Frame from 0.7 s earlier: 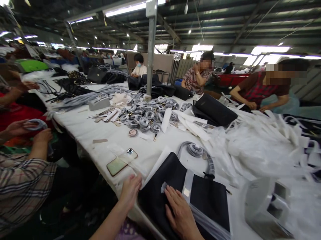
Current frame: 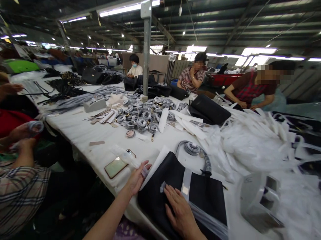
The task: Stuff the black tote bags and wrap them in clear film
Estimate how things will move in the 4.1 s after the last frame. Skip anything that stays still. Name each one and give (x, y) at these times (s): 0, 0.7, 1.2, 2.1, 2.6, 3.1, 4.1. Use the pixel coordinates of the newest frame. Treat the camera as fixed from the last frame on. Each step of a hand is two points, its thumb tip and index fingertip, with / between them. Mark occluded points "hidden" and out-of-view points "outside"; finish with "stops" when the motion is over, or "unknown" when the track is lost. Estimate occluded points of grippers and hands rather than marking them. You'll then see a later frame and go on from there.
clear film strip: (193, 210) (181, 197) (187, 203) (190, 209) (191, 213) (191, 212) (184, 207)
left hand: (143, 162)/(148, 161) (177, 193)/(182, 184) (177, 199)/(185, 191) (176, 204)/(192, 197) (178, 206)/(194, 201) (183, 217)/(195, 205) outside
right hand: (169, 203)/(163, 188) (168, 209)/(163, 192) (171, 211)/(168, 192) (209, 214)/(208, 199) (225, 230)/(218, 236) (225, 229)/(222, 236) outside/(244, 237)

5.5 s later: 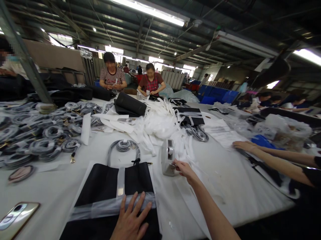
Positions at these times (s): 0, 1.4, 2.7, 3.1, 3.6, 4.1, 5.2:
right hand: (175, 160)/(173, 164) (169, 168)/(171, 167) (157, 195)/(161, 201) (148, 197)/(152, 204) (148, 195)/(150, 201) (157, 196)/(151, 187) (157, 198)/(160, 198)

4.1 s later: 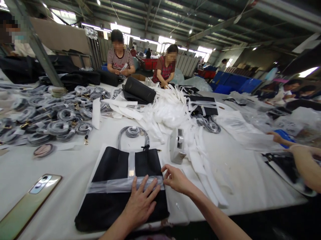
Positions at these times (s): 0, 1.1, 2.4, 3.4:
left hand: (154, 199)/(161, 187) (151, 198)/(162, 188) (150, 198)/(159, 185) (155, 181)/(156, 177)
right hand: (167, 182)/(162, 173) (167, 183)/(169, 183) (162, 175)/(161, 178) (156, 172)/(158, 173)

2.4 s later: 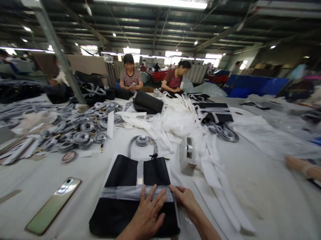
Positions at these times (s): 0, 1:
left hand: (158, 210)/(168, 196) (163, 192)/(165, 188)

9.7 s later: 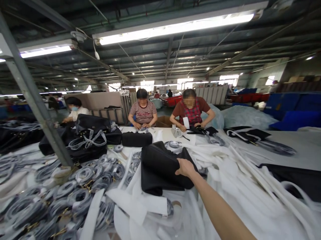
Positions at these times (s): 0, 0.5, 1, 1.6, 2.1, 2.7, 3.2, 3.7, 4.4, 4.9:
black tote bag with wrapped handles: (166, 163) (164, 154) (146, 176) hidden hidden hidden hidden hidden hidden hidden
right hand: (178, 174)/(177, 163) (180, 148)/(179, 145) (249, 202)/(266, 171) unknown

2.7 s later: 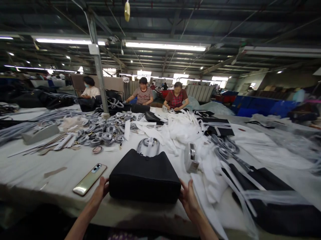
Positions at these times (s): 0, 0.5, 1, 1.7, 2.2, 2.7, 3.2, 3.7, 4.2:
black tote bag with wrapped handles: (144, 176) (146, 175) (147, 179) (146, 177) (147, 180) (146, 168) (146, 171) (146, 176) (146, 175)
left hand: (103, 176)/(112, 176) (118, 150)/(127, 158) (138, 149)/(136, 152) (136, 153)/(133, 154) (133, 152)/(131, 154) (117, 170)/(117, 155) (120, 177)/(123, 171) (126, 168)/(123, 173) (127, 168)/(124, 174)
right hand: (189, 180)/(177, 177) (185, 159)/(173, 163) unknown

